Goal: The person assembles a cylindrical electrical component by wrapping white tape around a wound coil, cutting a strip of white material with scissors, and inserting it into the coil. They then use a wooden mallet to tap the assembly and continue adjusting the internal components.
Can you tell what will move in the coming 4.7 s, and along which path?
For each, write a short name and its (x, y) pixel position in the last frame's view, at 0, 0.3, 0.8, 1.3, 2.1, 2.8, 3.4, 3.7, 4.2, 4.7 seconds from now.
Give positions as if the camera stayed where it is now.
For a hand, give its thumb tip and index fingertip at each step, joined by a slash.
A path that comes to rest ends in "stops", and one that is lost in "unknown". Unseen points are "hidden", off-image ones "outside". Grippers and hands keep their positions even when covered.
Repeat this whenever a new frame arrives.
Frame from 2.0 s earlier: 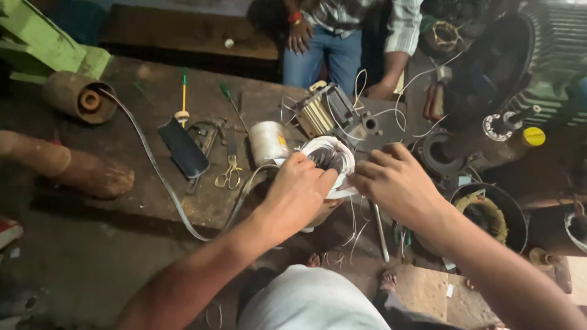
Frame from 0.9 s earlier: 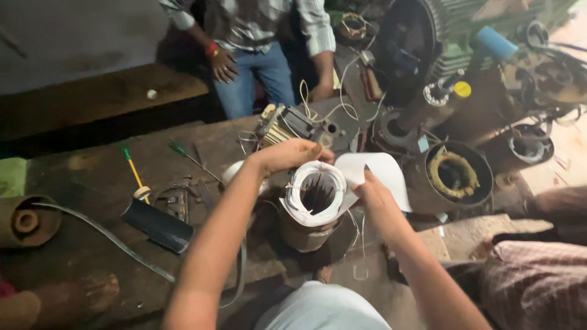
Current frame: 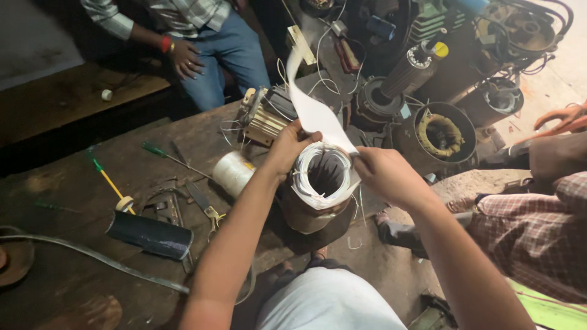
white insulation paper strip: (321, 119) (300, 115) (285, 143) (281, 156) (283, 161) (285, 179) (294, 165) (286, 171) (303, 183) (297, 175)
left hand: (322, 135)/(323, 128) (314, 141)/(313, 139) (293, 161)/(294, 153) (296, 169)/(291, 162) (291, 177)/(291, 170) (296, 192)/(290, 185) (296, 198)/(288, 193) (292, 197)/(283, 186) (304, 199)/(284, 180) (300, 202)/(293, 194)
right hand: (357, 163)/(355, 163) (354, 163)/(354, 164) (350, 161)/(347, 158) (350, 148)/(348, 151) (331, 143)/(329, 146) (321, 140)/(327, 143) (344, 152)/(330, 134) (348, 207)/(337, 187) (334, 202)/(334, 180) (325, 201)/(329, 183)

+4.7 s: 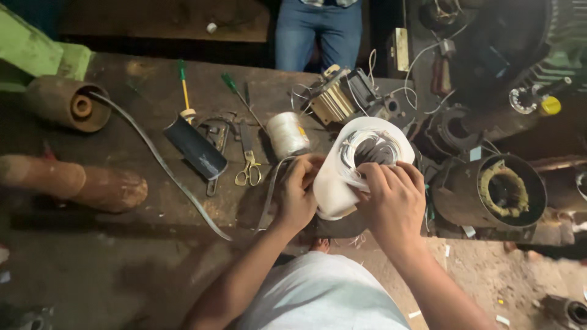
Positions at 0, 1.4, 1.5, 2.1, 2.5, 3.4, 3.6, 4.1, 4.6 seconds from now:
white insulation paper strip: (338, 151) (314, 127) (316, 126) (327, 130) (326, 126) (331, 131) (331, 126) (338, 129) (331, 142)
left hand: (327, 178)/(325, 168) (328, 175)/(320, 165) (327, 174)/(321, 164) (322, 169)/(322, 161) (322, 168)/(322, 156) (316, 163)/(327, 154) (322, 167)/(325, 155) (323, 171)/(327, 159) (324, 156)/(343, 113)
right hand: (350, 186)/(362, 171) (354, 195)/(356, 176) (352, 193)/(356, 176) (349, 194)/(355, 175) (345, 192)/(353, 160) (329, 182)/(345, 154) (330, 182)/(348, 166) (328, 177)/(347, 177) (330, 189)/(347, 173)

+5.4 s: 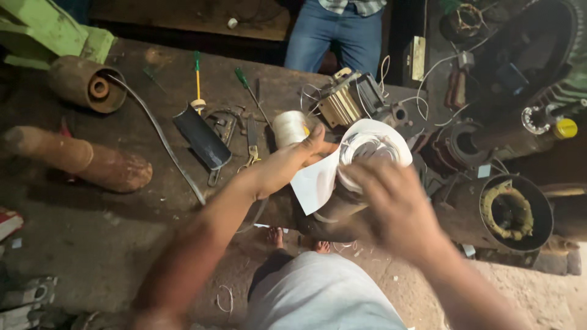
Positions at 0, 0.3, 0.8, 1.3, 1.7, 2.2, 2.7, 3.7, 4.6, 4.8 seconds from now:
white insulation paper strip: (326, 170) (329, 174) (339, 174) (332, 172) (327, 177) (328, 173) (327, 175) (336, 181) (383, 173) (384, 177)
left hand: (322, 130)/(345, 153) (319, 138)/(350, 166) (325, 159)/(359, 152) (325, 163)/(339, 160) (324, 158)/(336, 158) (322, 162)/(333, 156) (317, 170)/(332, 160) (323, 179)/(339, 165) (344, 188)/(342, 178) (353, 185)/(350, 179)
right hand: (339, 212)/(348, 163) (327, 205)/(341, 185) (336, 202)/(343, 195) (337, 197)/(346, 186) (317, 193)/(331, 188) (325, 199)/(329, 199) (332, 205)/(337, 199) (347, 211)/(351, 199) (370, 215)/(363, 196) (367, 215)/(362, 195)

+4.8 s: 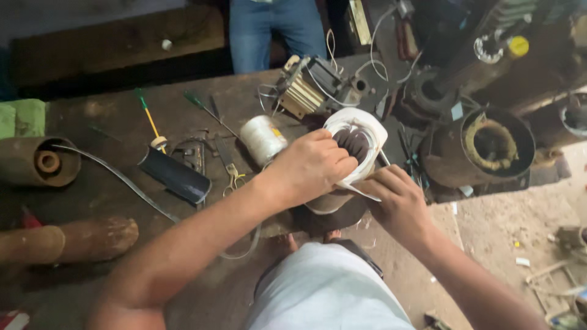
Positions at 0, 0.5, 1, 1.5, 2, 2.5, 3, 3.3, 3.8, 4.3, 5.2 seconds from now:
white insulation paper strip: (371, 156) (380, 147) (382, 136) (381, 135) (381, 135) (379, 134) (381, 132) (380, 130) (387, 125) (375, 117) (358, 170)
left hand: (344, 175)/(340, 170) (354, 172)/(349, 169) (358, 165)/(354, 166) (361, 166)/(357, 165) (355, 166)/(352, 165) (361, 178)/(356, 163) (368, 171)/(356, 163) (366, 169)/(359, 163) (370, 161)/(366, 160) (374, 175)/(360, 166) (364, 178)/(322, 120)
right hand: (368, 197)/(356, 180) (383, 183)/(376, 171) (381, 174)/(380, 163) (384, 175)/(373, 163) (382, 175)/(377, 163) (382, 174)/(376, 164) (383, 175)/(374, 164) (380, 173)/(375, 162) (391, 174)/(378, 161) (379, 177)/(368, 142) (370, 192)/(389, 122)

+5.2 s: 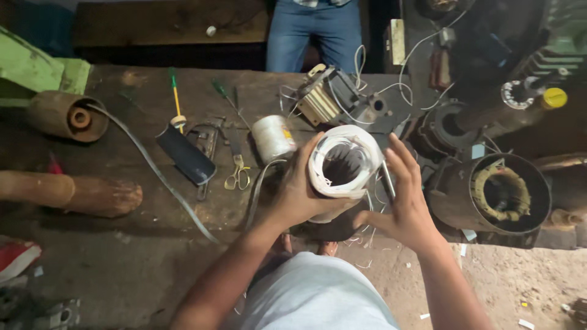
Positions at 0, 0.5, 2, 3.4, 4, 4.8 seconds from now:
white insulation paper strip: (344, 193) (351, 194) hidden (321, 180) (324, 195) (330, 191)
tapered wooden plug: (69, 193) (69, 193) (306, 97) (314, 150) (370, 150) (360, 146)
left hand: (349, 203)/(318, 135) (355, 205)/(318, 134) (293, 159)/(308, 152) (348, 221)/(333, 137) (343, 214)/(322, 128) (343, 211)/(313, 127)
right hand: (351, 219)/(384, 151) (366, 196)/(381, 141) outside (363, 119)/(357, 107) (432, 137)/(430, 122) (547, 215)/(529, 205)

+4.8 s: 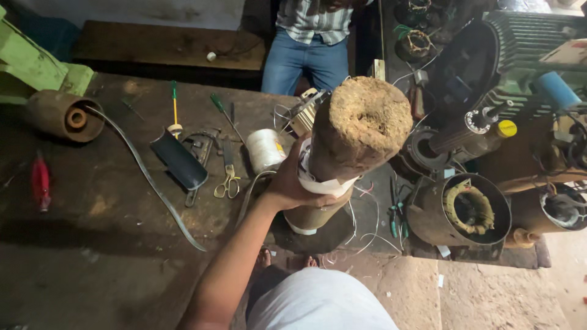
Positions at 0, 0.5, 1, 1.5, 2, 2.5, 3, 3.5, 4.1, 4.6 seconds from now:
white insulation paper strip: (321, 187) (321, 189) (320, 188) (323, 186) (321, 188) (318, 193) (312, 193) (319, 194) (293, 184) (316, 189)
tapered wooden plug: (353, 133) (353, 133) (353, 133) (353, 133) (353, 133) (353, 133) (360, 149) (470, 128) (402, 174) (388, 220)
red-headed mallet with metal handle: hidden hidden hidden hidden (462, 168) (389, 190) stops
left hand: (332, 205)/(310, 130) (334, 206)/(313, 132) (334, 207)/(314, 133) (335, 202)/(314, 132) (334, 207)/(312, 138) (335, 210)/(314, 140) (336, 208)/(317, 142) (341, 210)/(320, 137) (317, 217)/(293, 138) (306, 180)/(328, 161)
right hand: (496, 215)/(483, 210) (457, 202)/(453, 189) (479, 198)/(477, 185) (453, 210)/(453, 196) (425, 210)/(432, 203) (387, 187)/(409, 164) (338, 169)/(389, 126) (447, 115)/(526, 87) (398, 139)/(439, 114) (369, 165)/(397, 146)

